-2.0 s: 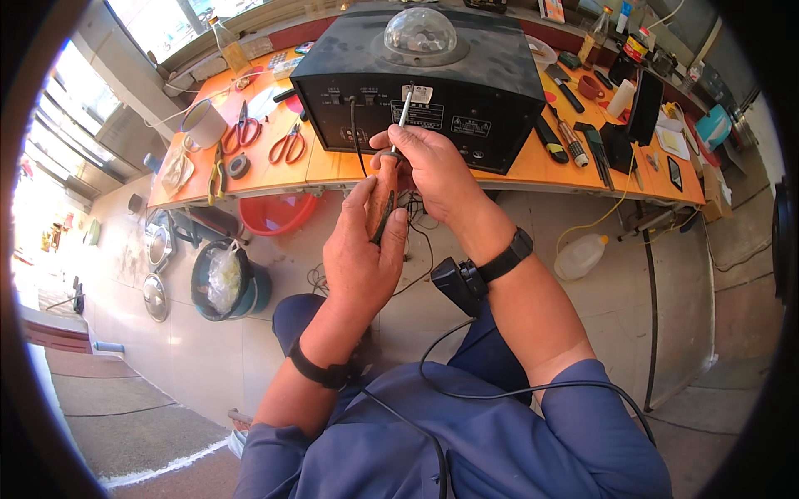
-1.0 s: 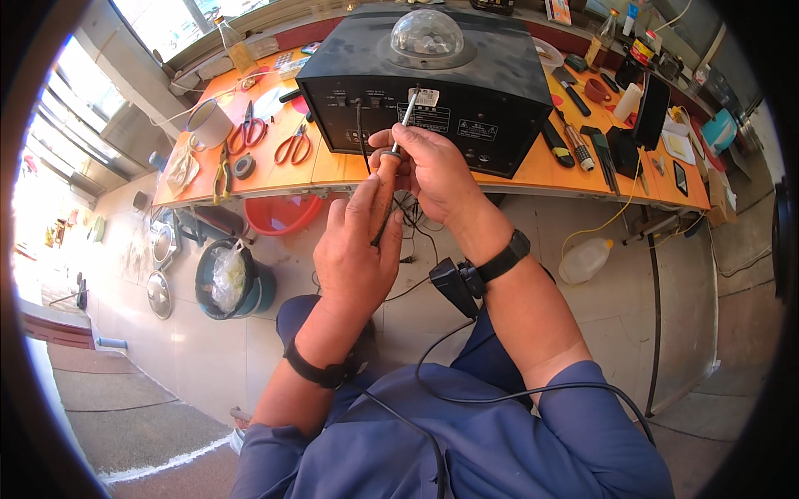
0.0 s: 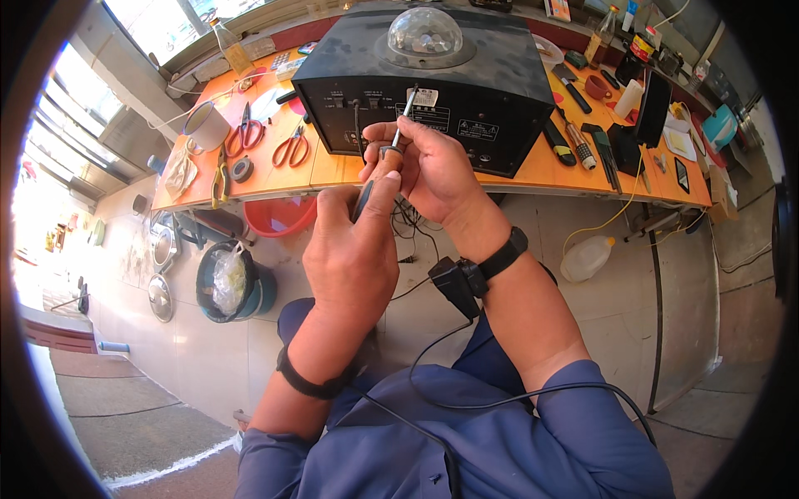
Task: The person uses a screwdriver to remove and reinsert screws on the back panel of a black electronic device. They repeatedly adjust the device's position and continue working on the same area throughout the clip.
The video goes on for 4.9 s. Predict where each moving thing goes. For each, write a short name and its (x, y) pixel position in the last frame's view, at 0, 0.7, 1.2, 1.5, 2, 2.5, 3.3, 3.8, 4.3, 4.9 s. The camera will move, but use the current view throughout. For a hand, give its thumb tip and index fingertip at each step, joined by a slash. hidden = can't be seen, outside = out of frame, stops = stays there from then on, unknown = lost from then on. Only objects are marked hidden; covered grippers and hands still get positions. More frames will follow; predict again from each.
left hand: (377, 216)/(393, 173) (408, 213)/(389, 163) (394, 193)/(383, 168) (403, 205)/(382, 173) (392, 198)/(376, 176) (383, 185)/(393, 187) (401, 208)/(372, 183) (403, 217)/(369, 180) (390, 204)/(380, 192) (390, 204)/(374, 184)
right hand: (407, 118)/(370, 135) (409, 116)/(380, 139) (408, 116)/(384, 140) (407, 116)/(385, 141) (403, 114)/(381, 142) (405, 113)/(384, 144) (406, 113)/(386, 143) (406, 112)/(385, 142) stops

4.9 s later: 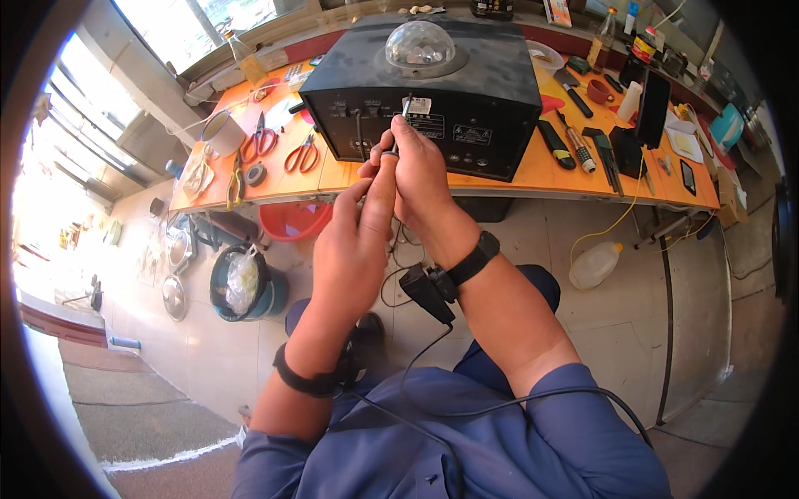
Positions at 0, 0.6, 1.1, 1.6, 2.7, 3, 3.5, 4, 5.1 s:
orange and black handled screwdriver: (387, 170) (387, 172) (387, 173) (390, 173) (398, 171) (399, 169) (399, 173) (402, 176) (391, 167)
left hand: (383, 202)/(371, 185) (391, 208)/(371, 190) (388, 213)/(369, 192) (397, 210)/(370, 188) (399, 205)/(384, 197) (393, 200)/(385, 198) (380, 196)/(406, 195) (386, 201)/(408, 203) (394, 205)/(368, 180)
right hand: (399, 116)/(381, 142) (401, 116)/(385, 142) (402, 117)/(385, 143) (408, 114)/(391, 138) (413, 111)/(398, 134) (414, 110)/(400, 133) (421, 144)/(386, 152) (417, 149)/(388, 151) (414, 144)/(373, 143)

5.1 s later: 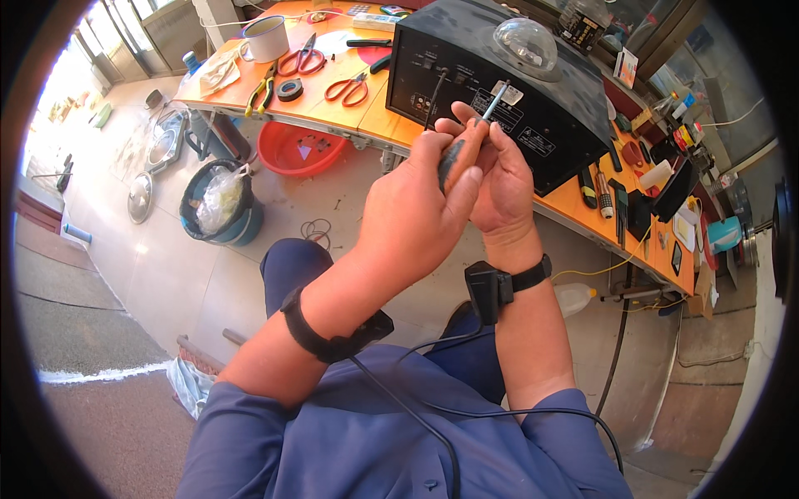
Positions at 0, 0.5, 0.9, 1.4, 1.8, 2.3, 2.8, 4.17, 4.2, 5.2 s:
orange and black handled screwdriver: (471, 137) (467, 136) (468, 142) (477, 160) (542, 169) (615, 172) (615, 173) (470, 245) (468, 245) (347, 206)
small wooden folding stool: (205, 352) (205, 352) (205, 352) hidden hidden hidden hidden hidden hidden (239, 363)
left hand: (468, 174)/(446, 139) (463, 162)/(443, 156) (463, 166)/(443, 157) (431, 114)/(433, 130) (421, 93)/(408, 97) (435, 71)/(428, 88) (451, 76)/(449, 97) (447, 246)/(438, 251) (448, 253)/(441, 255) (371, 215)/(364, 205)
right hand: (496, 126)/(457, 106) (493, 127)/(461, 114) (494, 128)/(461, 117) (502, 136)/(468, 130) (541, 148)/(530, 146) (602, 146)/(608, 136) (602, 146)/(608, 138) (473, 219)/(454, 225) (472, 217)/(453, 223) (411, 390)/(409, 398)

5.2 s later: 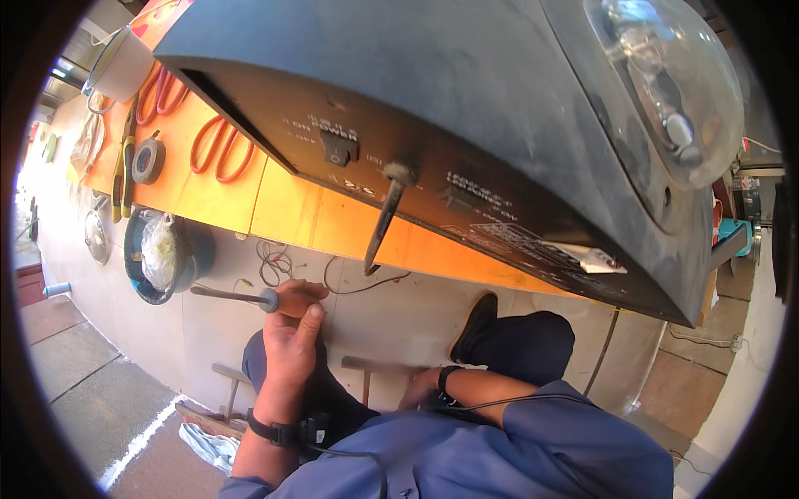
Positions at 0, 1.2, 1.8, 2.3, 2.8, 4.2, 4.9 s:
orange and black handled screwdriver: (285, 301) (389, 406) (422, 415) (434, 421) (444, 404) (448, 445) (424, 431)
small wooden folding stool: (235, 402) outside stops
left hand: (319, 309)/(307, 288) (391, 429)/(355, 429) (421, 444)/(416, 478) (437, 464)/(406, 469) (436, 457)/(406, 432) (448, 486)/(400, 478) (380, 483)/(392, 417)
right hand: (402, 413)/(402, 414) (439, 367)/(375, 334) (516, 315)/(440, 264) (533, 309)/(459, 295) (526, 334)/(450, 317) (483, 409)/(427, 388) (469, 427)/(400, 397)

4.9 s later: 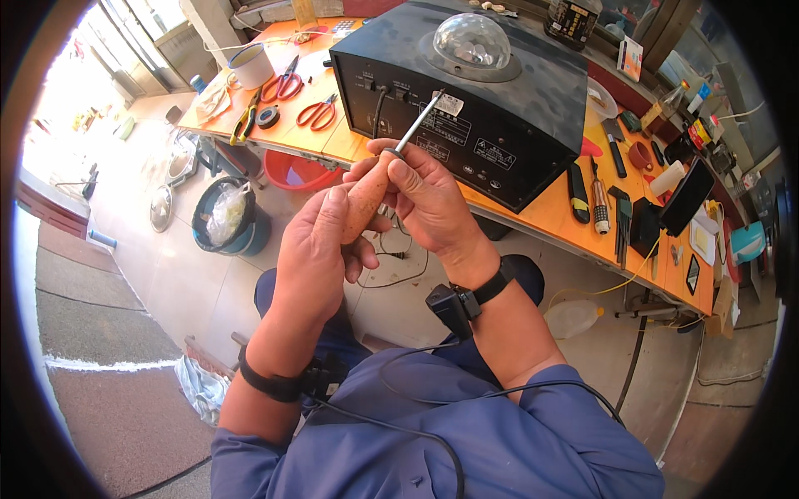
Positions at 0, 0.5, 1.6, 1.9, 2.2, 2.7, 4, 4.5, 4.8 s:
orange and black handled screwdriver: (378, 173) (376, 174) (374, 172) (374, 171) (371, 167) (368, 161) (389, 188) (457, 235) (486, 258)
left hand: (346, 192)/(367, 185) (352, 204)/(357, 187) (359, 206)/(345, 176) (334, 190)/(348, 180) (340, 194)/(341, 177) (334, 192)/(329, 174) (342, 165)/(347, 166) (453, 99)/(433, 97) (451, 92)/(438, 100)
right hand: (398, 162)/(371, 144) (397, 158)/(372, 148) (398, 154)/(373, 147) (397, 152)/(376, 144) (394, 149)/(373, 142) (392, 150)/(367, 139) (395, 166)/(388, 173) (450, 221)/(452, 215) (486, 247)/(482, 238)

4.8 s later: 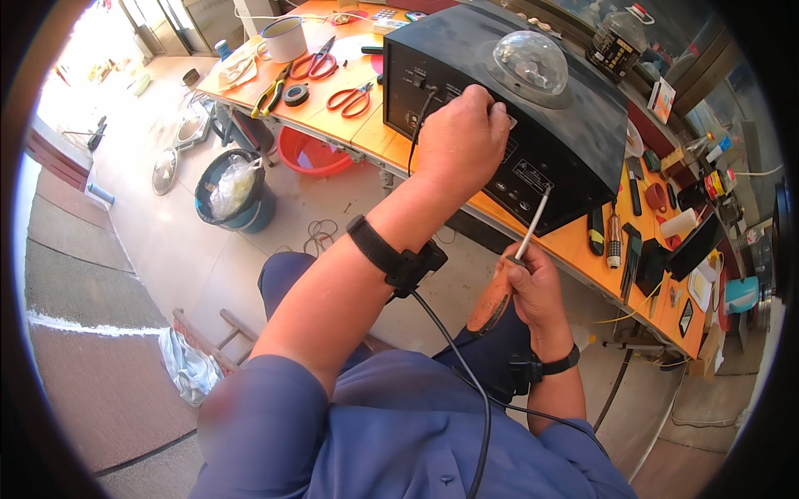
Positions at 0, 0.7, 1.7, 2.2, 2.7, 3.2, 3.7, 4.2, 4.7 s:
orange and black handled screwdriver: (506, 277) (507, 276) (493, 282) (471, 284) (449, 260) (468, 252) (475, 239) (481, 243) (483, 241)
left hand: (503, 106)/(486, 111) (507, 109)/(491, 118) (356, 148)/(356, 152) (325, 78)/(324, 83) (421, 289)/(416, 266) (459, 297)/(442, 262) (461, 287)/(446, 244) (474, 285)/(460, 241) (472, 280)/(458, 246)
right hand: (508, 267)/(503, 256) (512, 271)/(506, 253) (493, 272)/(490, 264) (466, 275)/(462, 266) (461, 249)/(450, 236) (494, 230)/(474, 214) (501, 217)/(475, 198) (508, 218)/(481, 207) (579, 165)/(589, 139)

